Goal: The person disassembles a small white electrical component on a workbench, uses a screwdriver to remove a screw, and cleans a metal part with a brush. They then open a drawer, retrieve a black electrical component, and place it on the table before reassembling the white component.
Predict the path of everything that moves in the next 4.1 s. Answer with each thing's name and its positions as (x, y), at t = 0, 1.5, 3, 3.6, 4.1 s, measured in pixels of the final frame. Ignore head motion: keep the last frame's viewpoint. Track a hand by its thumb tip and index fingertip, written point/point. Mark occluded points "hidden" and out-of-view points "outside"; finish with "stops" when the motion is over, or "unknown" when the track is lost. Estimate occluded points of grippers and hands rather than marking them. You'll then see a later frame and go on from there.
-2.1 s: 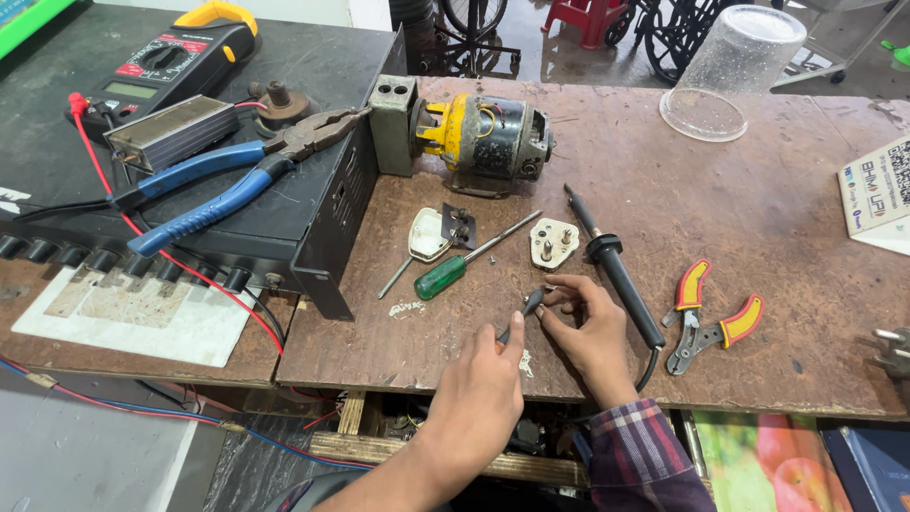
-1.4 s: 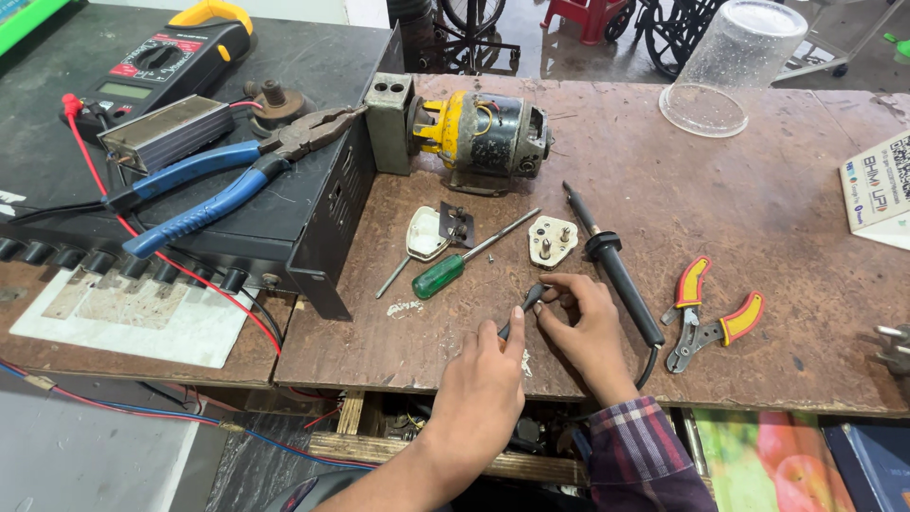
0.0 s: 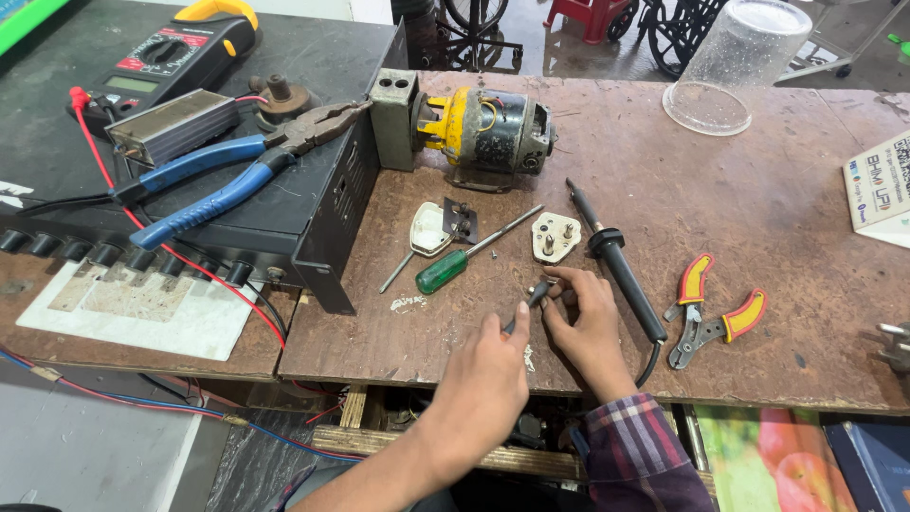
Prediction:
right hand: (549, 305)/(550, 271) (545, 302)/(565, 257) (566, 289)/(572, 267) (555, 298)/(561, 290) (552, 300)/(558, 293)

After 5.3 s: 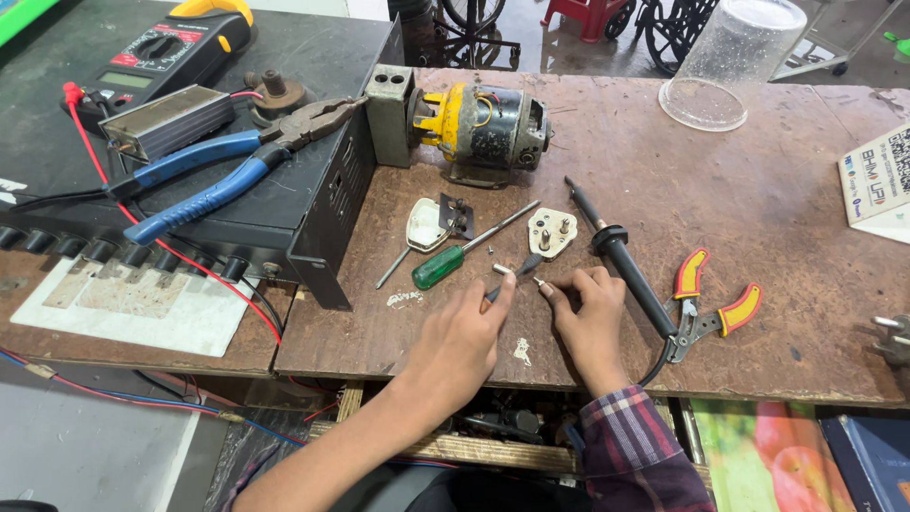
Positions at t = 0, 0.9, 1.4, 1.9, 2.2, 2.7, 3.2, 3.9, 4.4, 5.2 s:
orange-handled metal file: (515, 277) (523, 291) (508, 274) (509, 297) (517, 316) (515, 290) (532, 296) stops
left hand: (485, 324)/(508, 276) (491, 320)/(517, 281) (471, 310)/(496, 267) (477, 307)/(489, 256) (529, 319)/(500, 275) (493, 309)/(513, 274) (506, 346)/(523, 281) (501, 345)/(518, 277) (505, 338)/(529, 276) (498, 334)/(519, 276)

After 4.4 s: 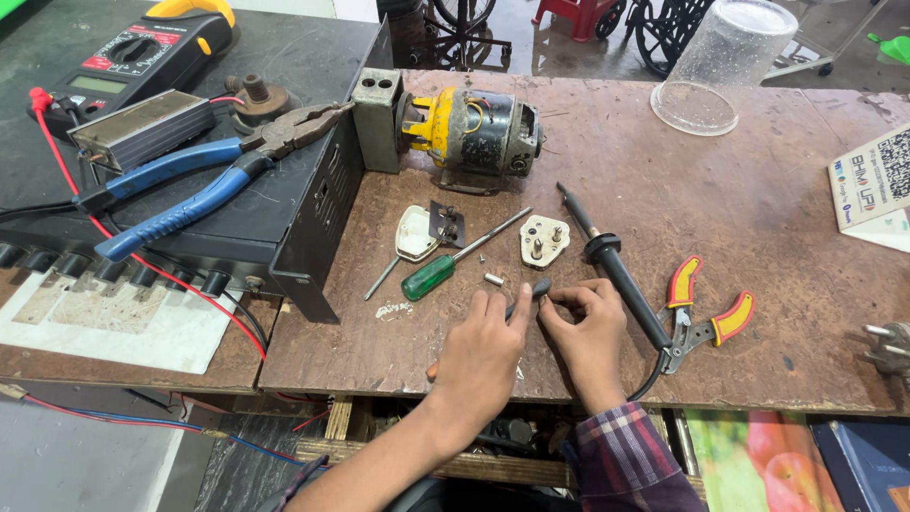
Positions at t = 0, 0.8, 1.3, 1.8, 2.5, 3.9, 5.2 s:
left hand: (497, 343)/(521, 282) (490, 340)/(512, 280) (492, 340)/(511, 277) (500, 339)/(521, 277) (497, 340)/(518, 277) (489, 337)/(507, 277) (507, 331)/(499, 297)

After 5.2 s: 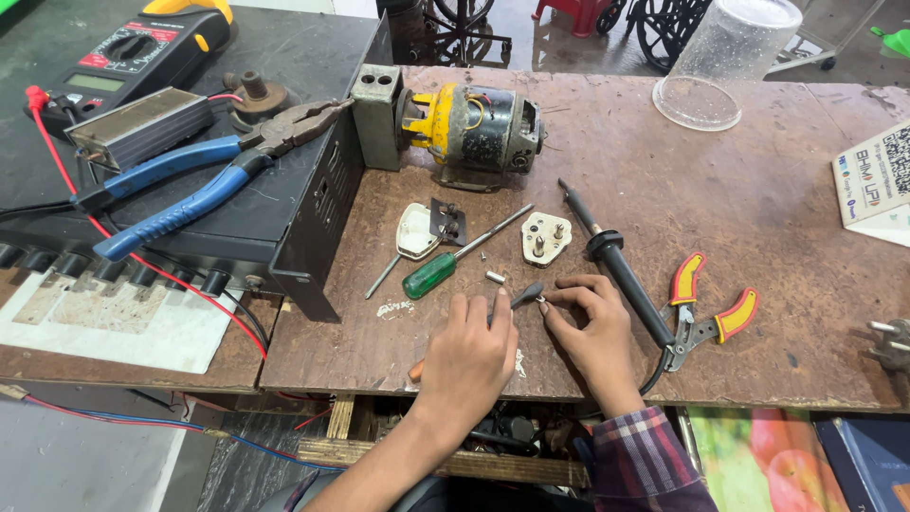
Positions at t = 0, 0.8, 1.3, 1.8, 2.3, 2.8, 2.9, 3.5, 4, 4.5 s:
orange-handled metal file: (515, 303) (526, 304) (531, 311) (528, 304) (525, 298) (516, 299) (515, 293) (521, 302) (361, 201) (385, 209)
left hand: (508, 329)/(500, 295) (516, 355)/(504, 305) (519, 359)/(507, 309) (511, 359)/(506, 299) (509, 345)/(503, 292) (496, 351)/(494, 291) (497, 345)/(498, 287) (497, 354)/(502, 290) (374, 250)/(356, 196) (379, 247)/(368, 208)

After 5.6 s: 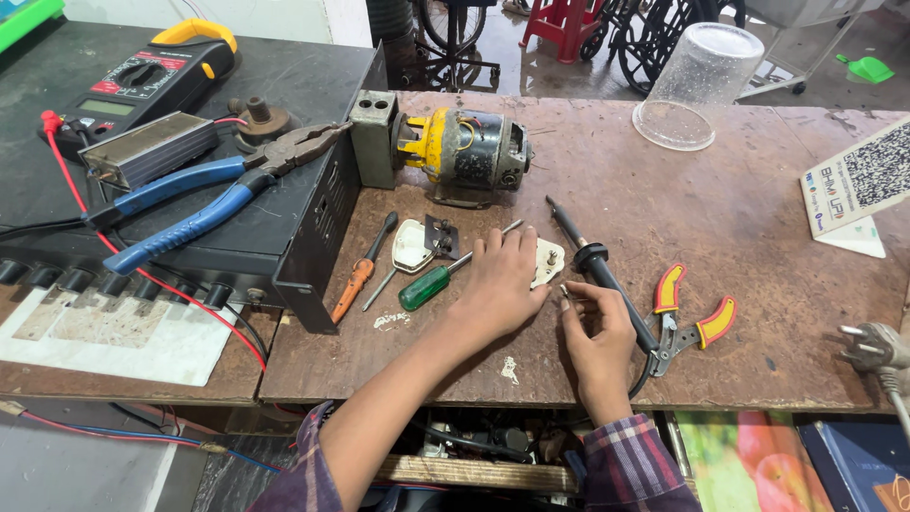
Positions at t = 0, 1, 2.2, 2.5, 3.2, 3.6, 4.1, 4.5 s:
white plug base with pins: (545, 262) (539, 276) (540, 288) (545, 291) (538, 289) (542, 291) (542, 293) (548, 299)
small metal terminal clip: (563, 292) (544, 299) (546, 302) (549, 304) (544, 302) (547, 303) (548, 305) (553, 310)
left hand: (544, 289)/(528, 231) (530, 292)/(530, 288) (525, 303)/(530, 301) (530, 310)/(532, 304) (524, 305)/(527, 303) (526, 307)/(529, 305) (526, 308)/(529, 308) (532, 319)/(530, 312)
right hand: (564, 307)/(572, 287) (545, 309)/(548, 291) (550, 316)/(552, 310) stops

